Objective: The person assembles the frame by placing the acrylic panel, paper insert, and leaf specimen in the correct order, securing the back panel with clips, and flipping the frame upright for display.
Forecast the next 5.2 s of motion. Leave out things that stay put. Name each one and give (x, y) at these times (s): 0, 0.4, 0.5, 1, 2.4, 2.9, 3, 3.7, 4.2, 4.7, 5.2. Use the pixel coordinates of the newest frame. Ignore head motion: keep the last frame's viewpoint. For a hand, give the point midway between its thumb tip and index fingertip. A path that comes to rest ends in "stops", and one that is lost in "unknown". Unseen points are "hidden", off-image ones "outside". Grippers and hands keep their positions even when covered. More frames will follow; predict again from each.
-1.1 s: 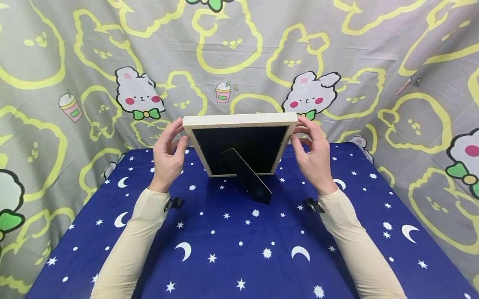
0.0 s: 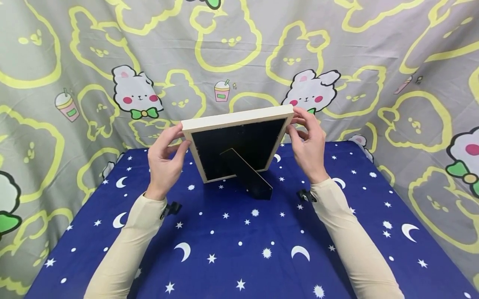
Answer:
wooden picture frame with leaves: (237, 148) (239, 150) (240, 151) (242, 151) (239, 156) (240, 155) (239, 155) (237, 154) (235, 158) stops
left hand: (185, 134) (198, 147) (204, 150) (227, 159) (227, 133) (239, 132) (241, 133) (245, 136) (249, 134) (258, 135) (237, 120)
right hand: (292, 115) (289, 106) (289, 105) (283, 101) (249, 148) (224, 153) (222, 153) (223, 155) (239, 157) (249, 157) (254, 159)

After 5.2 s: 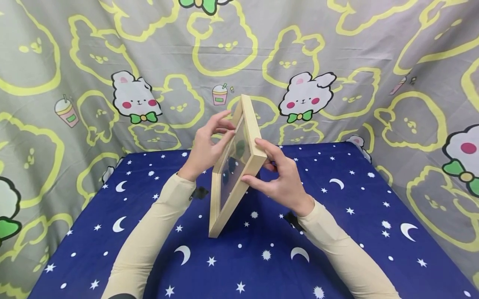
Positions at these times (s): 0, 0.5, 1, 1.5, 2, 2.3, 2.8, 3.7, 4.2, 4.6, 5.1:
wooden picture frame with leaves: (235, 162) (235, 161) (236, 162) (236, 161) (239, 160) (241, 157) (242, 156) (245, 156) (245, 156) (244, 155) (241, 149)
left hand: (234, 122) (224, 128) (228, 134) (225, 135) (218, 134) (213, 135) (208, 139) (208, 136) (209, 136) (206, 138) (200, 139)
right hand: (250, 161) (251, 163) (249, 168) (252, 163) (269, 144) (281, 133) (287, 125) (287, 146) (280, 166) (281, 161) (282, 145)

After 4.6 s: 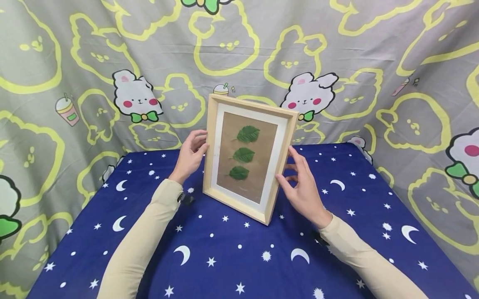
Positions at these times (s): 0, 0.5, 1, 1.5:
wooden picture frame with leaves: (245, 155) (242, 149) (241, 146) hidden
right hand: (283, 162) (283, 146) (283, 138) unknown

